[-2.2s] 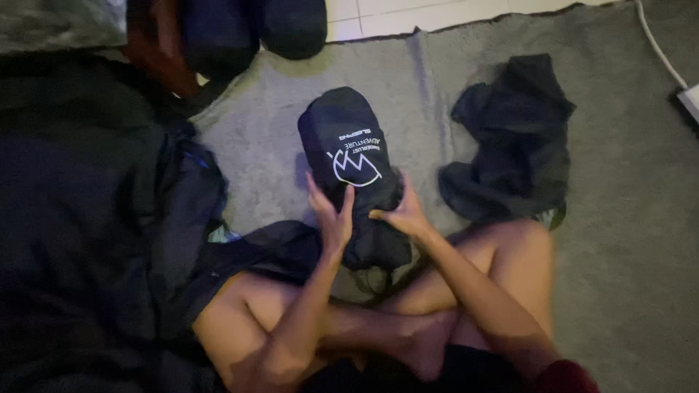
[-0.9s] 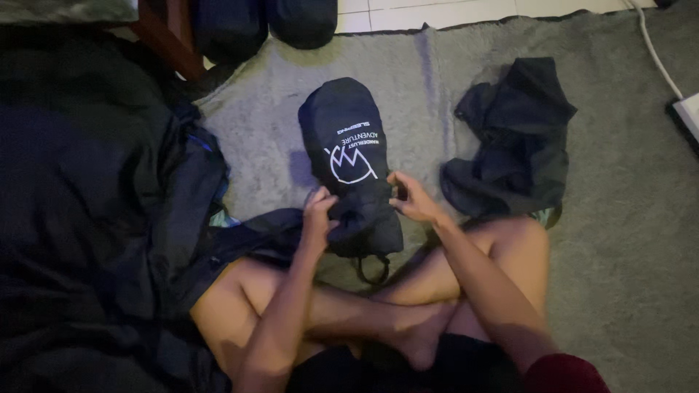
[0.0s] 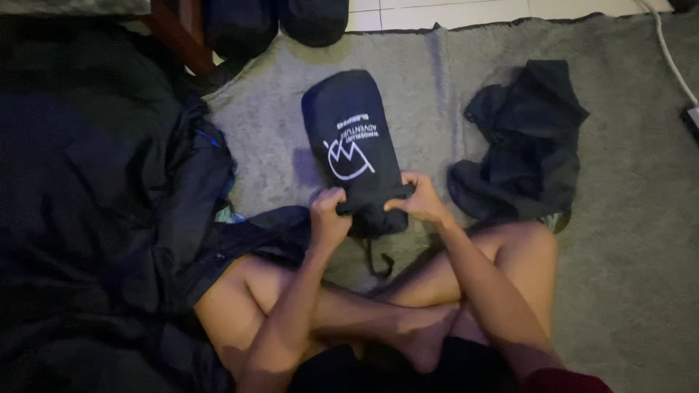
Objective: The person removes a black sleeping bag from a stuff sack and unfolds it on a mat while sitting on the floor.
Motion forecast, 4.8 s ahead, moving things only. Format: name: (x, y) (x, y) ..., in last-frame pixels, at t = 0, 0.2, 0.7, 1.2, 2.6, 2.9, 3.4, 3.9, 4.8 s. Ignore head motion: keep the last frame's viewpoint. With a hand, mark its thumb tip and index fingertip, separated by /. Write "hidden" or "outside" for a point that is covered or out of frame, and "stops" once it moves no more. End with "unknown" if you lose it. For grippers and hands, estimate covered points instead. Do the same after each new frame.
black sleeping bag in stuff sack with white logo: (352, 151) (351, 144) (351, 143) (355, 139) (347, 134) (348, 135) (349, 134) (347, 132) (346, 129)
left hand: (348, 215)/(345, 214) (359, 218)/(344, 206) (358, 219)/(345, 203) (347, 227)/(338, 180) (329, 193)/(332, 212) (370, 228)/(343, 201) (360, 210)/(351, 211) (388, 220)/(364, 203) (342, 205)/(336, 188)
right hand: (377, 213)/(400, 196) (377, 200)/(405, 189) (381, 202)/(403, 195) (378, 214)/(380, 187) (393, 208)/(406, 210) (391, 211)/(393, 186) (395, 214)/(406, 206) (390, 187)/(390, 184) (376, 190)/(381, 172)

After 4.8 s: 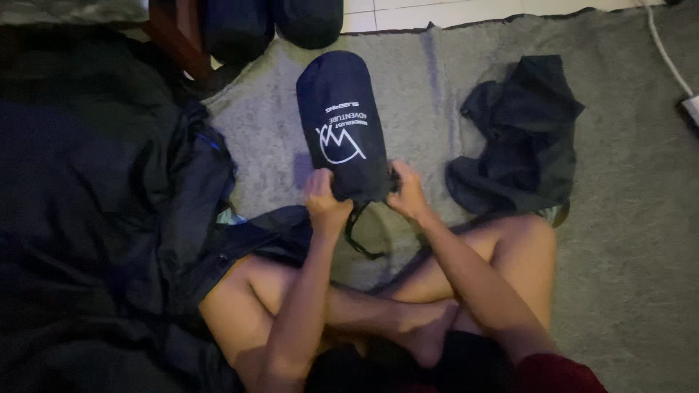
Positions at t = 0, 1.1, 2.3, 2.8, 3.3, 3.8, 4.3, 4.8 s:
black sleeping bag in stuff sack with white logo: (343, 128) (368, 124) (363, 125) (361, 127) (364, 125) (359, 124) (362, 127) (365, 128)
left hand: (341, 202)/(335, 186) (370, 209)/(325, 158) (353, 188)/(353, 204) (336, 199)/(331, 191) (352, 205)/(318, 174) (354, 191)/(337, 165) (354, 209)/(330, 170) (367, 198)/(346, 185)
right hand: (374, 187)/(379, 170) (368, 195)/(364, 178) (377, 188)/(383, 174) (380, 185)/(386, 173) (378, 199)/(417, 148) (385, 170)/(391, 173) (370, 207)/(404, 138) (388, 170)/(390, 174)

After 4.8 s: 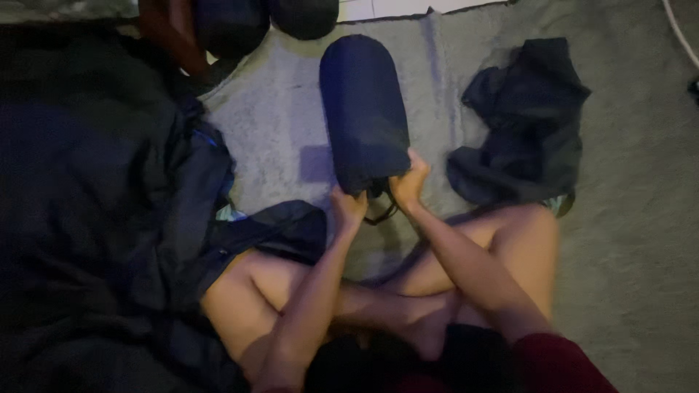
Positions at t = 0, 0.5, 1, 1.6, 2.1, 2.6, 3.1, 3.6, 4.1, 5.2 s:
left hand: (369, 185)/(347, 172) (370, 191)/(367, 182) (374, 195)/(359, 217) (378, 201)/(370, 212) (383, 200)/(369, 216) (367, 192)/(356, 189) (376, 190)/(369, 197) (417, 221)/(418, 197) (411, 183)/(406, 158) (364, 157)/(375, 135)
right hand: (388, 156)/(390, 160) (367, 175)/(391, 134) (388, 175)/(402, 144) (388, 148)/(393, 153) (382, 143)/(394, 129) (382, 193)/(403, 130) (393, 171)/(408, 154) (407, 162)/(407, 153) (413, 164)/(406, 151) (396, 193)/(401, 185)

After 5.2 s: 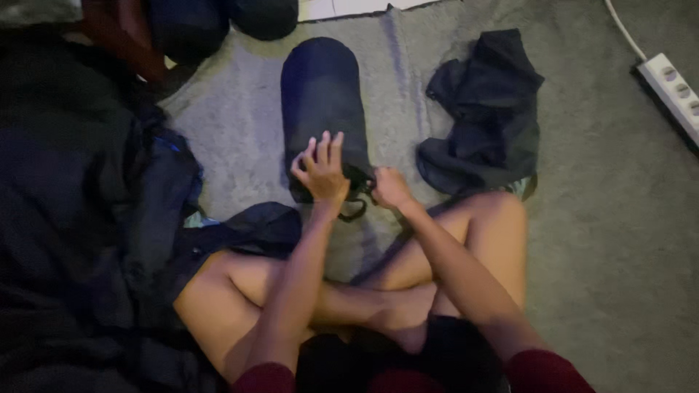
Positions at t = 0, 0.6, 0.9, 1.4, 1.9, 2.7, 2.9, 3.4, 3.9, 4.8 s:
left hand: (334, 159)/(342, 136) (341, 186)/(331, 128) (317, 141)/(328, 122) (353, 188)/(343, 137) (332, 142)/(329, 142) (337, 171)/(347, 148) (316, 185)/(297, 140) (333, 214)/(323, 180) (331, 207)/(323, 217) (339, 214)/(333, 224)
right hand: (369, 192)/(374, 184) (346, 190)/(345, 180) (363, 193)/(366, 193) (371, 180)/(362, 172) (372, 190)/(370, 183) (361, 138)/(369, 143) (333, 190)/(351, 136) (354, 135)/(355, 135) (318, 169)/(332, 125) (330, 137)/(325, 133)

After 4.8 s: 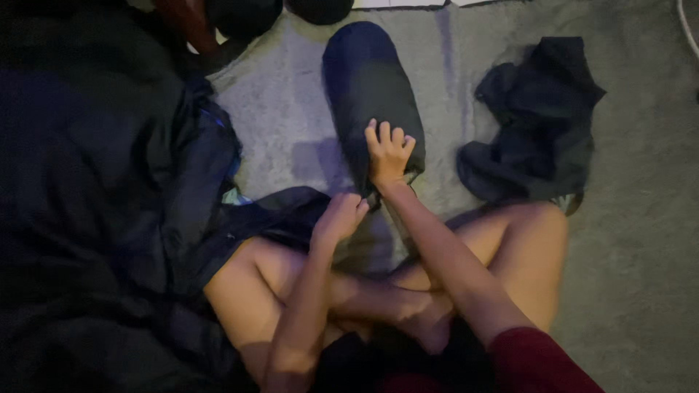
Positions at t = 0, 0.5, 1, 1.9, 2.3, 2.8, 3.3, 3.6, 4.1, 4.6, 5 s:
black sleeping bag in stuff sack with white logo: (374, 106) (370, 101) (368, 99) (367, 100) (358, 103) (354, 106) (368, 113) (366, 112) (366, 111) (364, 111) (357, 107)
left hand: (371, 208)/(362, 217) (371, 188)/(363, 177) (358, 180)/(351, 178) (357, 193)/(357, 187) (363, 187)/(354, 202) (376, 185)/(368, 196) (363, 184)/(354, 177) (363, 191)/(357, 192) (346, 194)/(308, 172) (387, 156)/(400, 141) (384, 165)/(386, 157)
right hand: (374, 129)/(370, 124) (377, 144)/(386, 113) (379, 169)/(391, 128) (371, 153)/(385, 117) (390, 138)/(389, 102) (377, 135)/(381, 126) (383, 184)/(387, 155) (382, 177)/(378, 138) (408, 194)/(420, 151) (381, 182)/(383, 181) (427, 176)/(428, 190)

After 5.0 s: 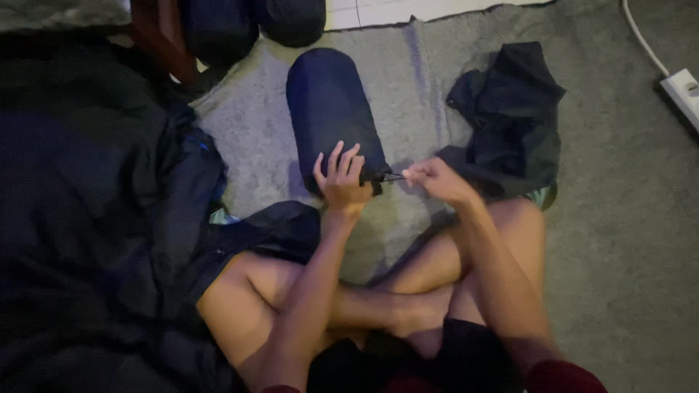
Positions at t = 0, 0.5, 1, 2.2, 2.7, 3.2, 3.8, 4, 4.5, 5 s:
black sleeping bag in stuff sack with white logo: (333, 120) (309, 118) (313, 117) (365, 148) (388, 172) (370, 156) (312, 183) (299, 177) (274, 149) (282, 142)
left hand: (364, 172)/(364, 165) (335, 160)/(319, 152) (339, 171)/(340, 138) (372, 134)/(368, 122) (382, 137)/(393, 148) (355, 133)/(362, 125) (414, 31)/outside (444, 8)/outside (409, 66)/(397, 40) (428, 91)/(420, 71)
right hand: (405, 180)/(408, 193) (409, 235)/(424, 244) (397, 180)/(406, 193) unknown

